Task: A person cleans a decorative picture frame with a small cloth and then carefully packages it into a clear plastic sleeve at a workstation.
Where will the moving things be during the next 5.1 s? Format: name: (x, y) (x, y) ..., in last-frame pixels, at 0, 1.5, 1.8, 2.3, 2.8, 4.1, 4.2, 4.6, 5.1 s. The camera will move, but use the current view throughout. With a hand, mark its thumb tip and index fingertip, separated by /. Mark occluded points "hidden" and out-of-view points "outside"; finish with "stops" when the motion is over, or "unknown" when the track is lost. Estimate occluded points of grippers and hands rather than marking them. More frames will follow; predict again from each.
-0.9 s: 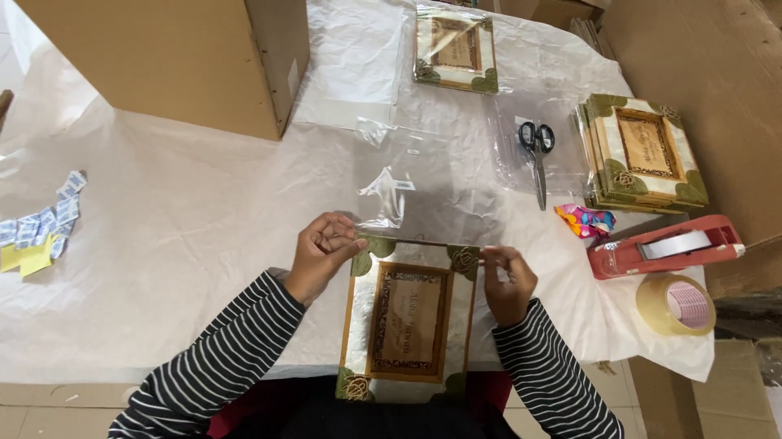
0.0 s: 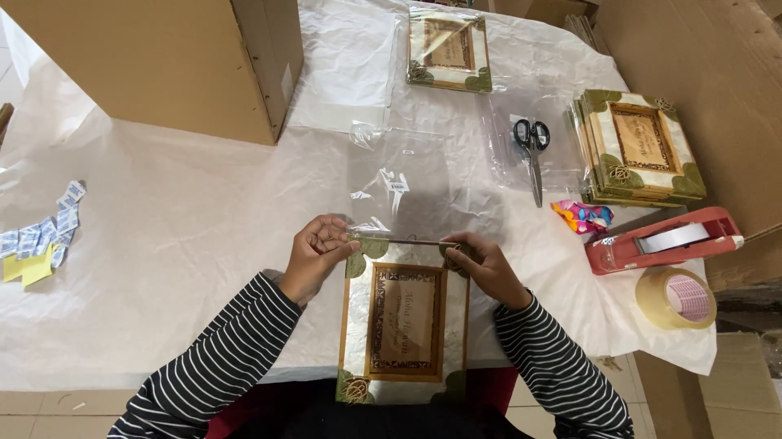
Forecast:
right hand: (445, 251)/(439, 241) (480, 242)/(430, 226) (471, 237)/(447, 219) (444, 238)/(456, 215) (465, 230)/(467, 223) (476, 244)/(480, 247) (474, 246)/(479, 251) (473, 244)/(484, 256) (469, 244)/(477, 233)

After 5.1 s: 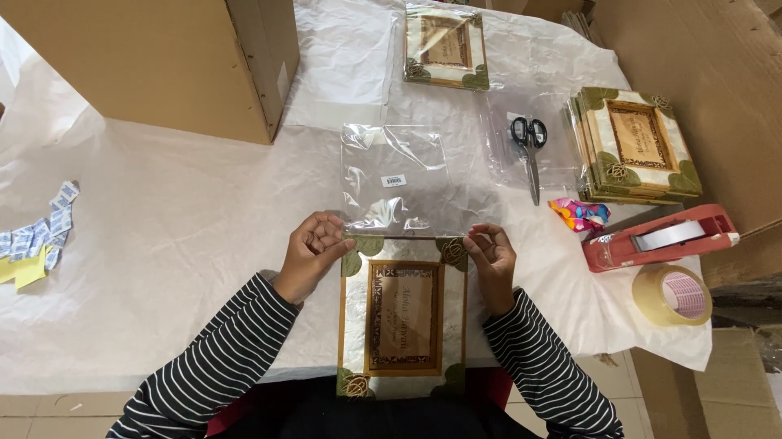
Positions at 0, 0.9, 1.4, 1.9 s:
left hand: (352, 244)/(340, 223) (353, 242)/(342, 223) (355, 244)/(343, 225) (378, 255)/(378, 235)

